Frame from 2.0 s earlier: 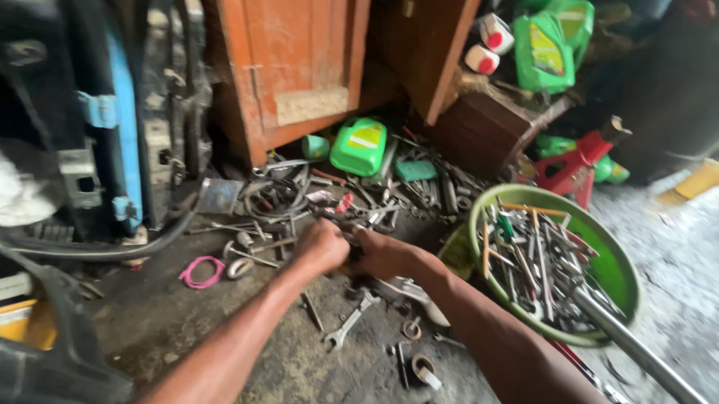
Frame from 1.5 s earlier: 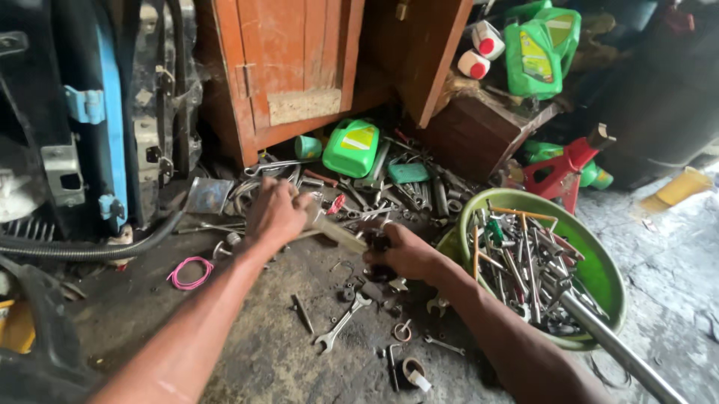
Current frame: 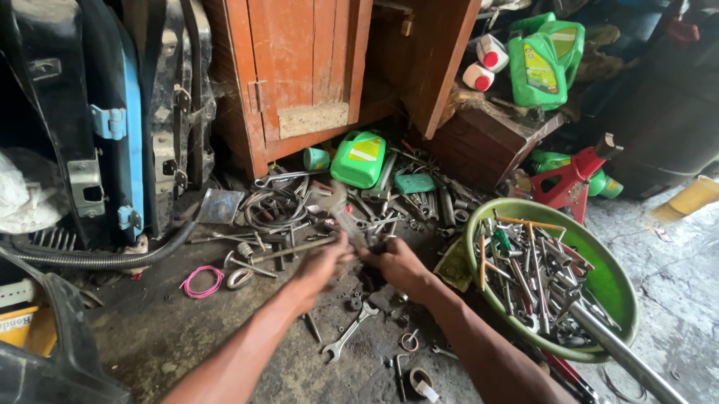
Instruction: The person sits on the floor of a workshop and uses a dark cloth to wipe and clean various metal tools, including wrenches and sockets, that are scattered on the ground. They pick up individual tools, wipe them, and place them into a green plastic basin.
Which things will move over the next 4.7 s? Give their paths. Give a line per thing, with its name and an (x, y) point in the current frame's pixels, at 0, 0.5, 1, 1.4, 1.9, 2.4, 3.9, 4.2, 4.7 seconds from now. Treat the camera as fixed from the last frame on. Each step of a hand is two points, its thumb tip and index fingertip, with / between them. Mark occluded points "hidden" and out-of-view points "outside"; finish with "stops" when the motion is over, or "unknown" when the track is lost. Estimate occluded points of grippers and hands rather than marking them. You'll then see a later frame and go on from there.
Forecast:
large open-ended wrench: (355, 233) (310, 244) (289, 246) (293, 241) (269, 256) (295, 238) (298, 238) (316, 273) (352, 289)
dark striped cloth: (377, 260) (359, 269) (377, 255) (334, 261) (395, 234) (330, 269) (351, 276) (384, 239) (385, 239)
left hand: (338, 234)/(344, 260) (307, 238)/(319, 239) (285, 241)/(293, 241) (301, 212)/(310, 217) (292, 227)/(281, 236) (327, 224)/(316, 230) (335, 243)/(318, 238) (341, 287)/(329, 274) (371, 301)/(361, 282)
right hand: (363, 252)/(367, 254) (349, 279)/(364, 275) (365, 256)/(374, 262) (328, 259)/(327, 252) (387, 231)/(389, 229) (332, 269)/(342, 271) (340, 284)/(342, 285) (377, 237)/(369, 232) (372, 232)/(391, 241)

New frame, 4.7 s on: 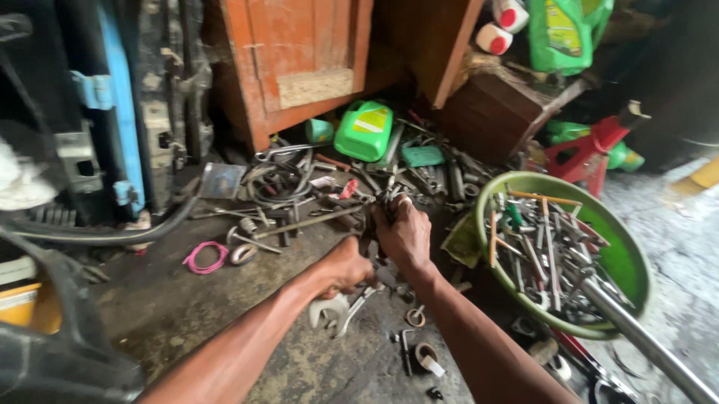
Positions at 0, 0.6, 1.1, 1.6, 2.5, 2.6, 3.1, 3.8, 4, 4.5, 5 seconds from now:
large open-ended wrench: (351, 267) (358, 262) (363, 275) (358, 260) (342, 281) (350, 274) (345, 269) (352, 271) (348, 278) stops
dark striped cloth: (384, 215) (396, 197) (396, 198) (432, 182) (352, 240) (362, 226) (394, 210) (419, 218) (369, 218) (386, 203) (364, 234)
left hand: (371, 279)/(360, 260) (381, 280)/(373, 261) (376, 293)/(374, 284) (374, 275)/(361, 274) (368, 287)/(378, 280) (370, 284)/(381, 273) (377, 282)/(368, 273) (373, 282)/(364, 259) (370, 291)/(366, 281) (369, 307)/(368, 302) (369, 302)/(370, 292)
right hand: (371, 209)/(390, 217) (396, 190)/(406, 192) (392, 189)/(395, 195) (424, 188)/(437, 185) (355, 219)/(356, 211) (363, 212)/(362, 200) (401, 197)/(406, 192) (411, 209)/(421, 198) (362, 229)/(362, 201) (377, 203)/(379, 196) (362, 236)/(358, 222)

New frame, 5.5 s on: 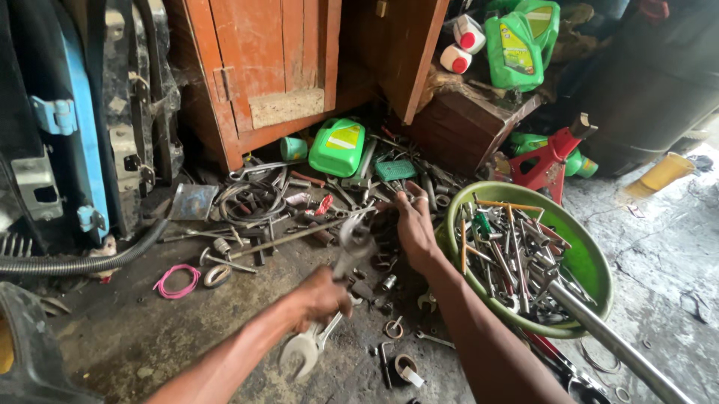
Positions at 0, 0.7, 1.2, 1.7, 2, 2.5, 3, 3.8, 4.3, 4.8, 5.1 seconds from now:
large open-ended wrench: (329, 294) (312, 285) (325, 291) (341, 290) (334, 292) (367, 257) (510, 258) stops
medium open-ended wrench: (333, 325) (333, 325) (333, 325) (333, 325) (333, 325) (333, 325) (333, 325) (346, 310) (324, 316) (365, 256) (371, 246)
dark striped cloth: (389, 222) (396, 240) (380, 235) (383, 242) (352, 240) (380, 268) (533, 214) (438, 279) (419, 321) (342, 273) (347, 263)
left hand: (347, 309)/(343, 300) (335, 297)/(328, 282) (331, 300)/(334, 295) (351, 258)/(354, 271) (347, 265)/(346, 274) (366, 239)/(372, 244) (300, 252)/(301, 256) (322, 346)/(319, 331) (324, 314)/(311, 322) (339, 265)/(344, 276) (333, 257)/(332, 270)
right hand: (402, 193)/(403, 183) (394, 223)/(432, 175) (380, 241)/(381, 240) (392, 221)/(382, 220) (369, 220)/(369, 205) (364, 260)/(372, 270) (525, 217)/(518, 209) (425, 274)/(423, 256) (414, 304)/(409, 299) (351, 277)/(350, 270) (352, 264)/(356, 258)

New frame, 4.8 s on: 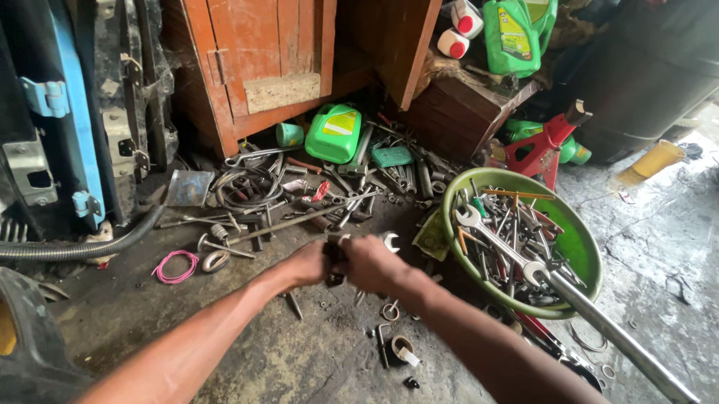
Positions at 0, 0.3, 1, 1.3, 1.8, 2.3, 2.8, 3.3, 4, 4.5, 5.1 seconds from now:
medium open-ended wrench: (362, 241) (367, 230) (360, 222) (358, 221) (346, 214) (369, 235) (357, 253) (324, 214) (367, 244) (342, 214) (337, 214)
dark striped cloth: (336, 259) (341, 250) (390, 215) (398, 199) (394, 203) (404, 210) (380, 233) (359, 229) (382, 211) (432, 243) (360, 238)
left hand: (332, 252)/(338, 262) (327, 244)/(326, 256) (340, 221)/(318, 240) (341, 220)/(321, 240) (317, 222)/(313, 244) (337, 244)/(328, 266) (329, 249)/(318, 267) (305, 230)/(315, 246) (349, 253)/(347, 273) (319, 228)/(317, 250) (337, 239)/(336, 259)
right hand: (345, 264)/(344, 256) (346, 251)/(351, 245) (411, 223)/(384, 197) (413, 204)/(399, 189) (410, 187)/(400, 183) (406, 205)/(397, 201) (375, 224)/(368, 227) (383, 225)/(363, 223) (379, 205)/(381, 201) (434, 225)/(428, 233) (354, 243)/(367, 232)

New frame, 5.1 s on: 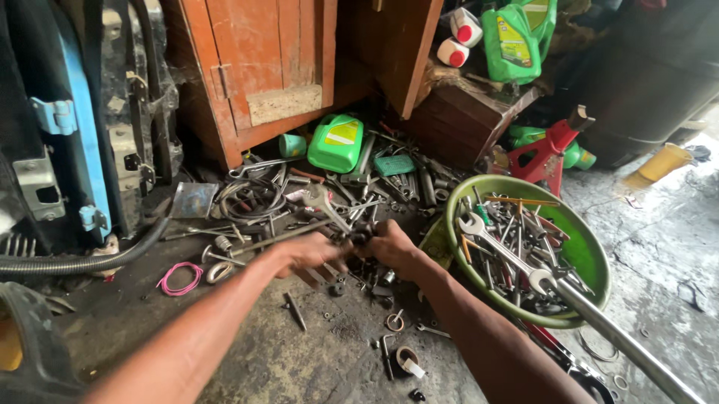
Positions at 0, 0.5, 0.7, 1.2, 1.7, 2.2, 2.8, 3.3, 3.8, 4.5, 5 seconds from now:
medium open-ended wrench: (339, 221) (341, 220) (321, 223) (324, 227) (295, 207) (310, 232) (326, 240) (353, 211) (513, 226) hidden hidden
dark striped cloth: (363, 245) (357, 248) (354, 245) (364, 245) (401, 211) (343, 239) (358, 273) (390, 239) (498, 247) (397, 187) (331, 179)
left hand: (340, 246)/(339, 265) (329, 217)/(332, 231) (335, 217)/(337, 224) (335, 223)/(338, 231) (303, 198)/(306, 198) (316, 221)/(319, 223) (335, 238)/(338, 238) (364, 221)/(361, 224) (349, 235)/(352, 233) (292, 230)/(290, 237) (329, 193)/(309, 178)
right hand: (357, 249)/(370, 238) (353, 251)/(351, 241) (339, 241)/(340, 239) (351, 251)/(351, 244) (403, 204)/(400, 204) (342, 249)/(337, 240) (351, 253)/(357, 258) (394, 231)/(382, 229) (500, 224)/(496, 219) (410, 161)/(412, 169) (323, 140)/(342, 144)

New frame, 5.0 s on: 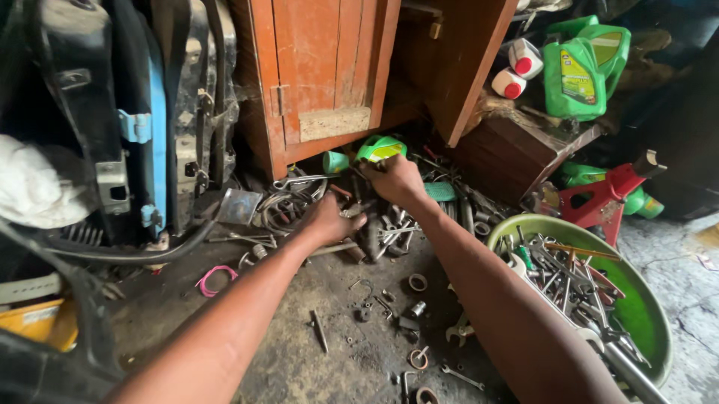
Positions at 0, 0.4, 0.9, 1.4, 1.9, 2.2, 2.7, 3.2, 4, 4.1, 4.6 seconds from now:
dark striped cloth: (366, 208) (356, 201) (367, 191) (343, 181) (345, 178) (359, 199) (364, 193) (409, 183) (425, 198) (422, 194) (410, 176)
small open-ended wrench: hidden hidden hidden hidden hidden hidden hidden (443, 179) (439, 198) (435, 199) (426, 189)
left hand: (363, 222)/(344, 203) (344, 181)/(346, 178) (356, 164)/(354, 174) (350, 141)/(352, 152) (354, 148)/(349, 159) (379, 170)/(369, 173) (390, 169)/(383, 177) (404, 172)/(414, 179) (419, 178)/(426, 178) (419, 175)/(428, 177) (414, 166)/(415, 166)
right hand: (363, 168)/(381, 173) (381, 166)/(397, 182) (407, 151)/(424, 151) (373, 207)/(378, 203) (373, 231)/(370, 229) (393, 240)/(385, 238) (404, 247)/(401, 245) (446, 171)/(449, 173) (426, 191)/(431, 196) (426, 189)/(424, 199) (419, 182)/(420, 190)

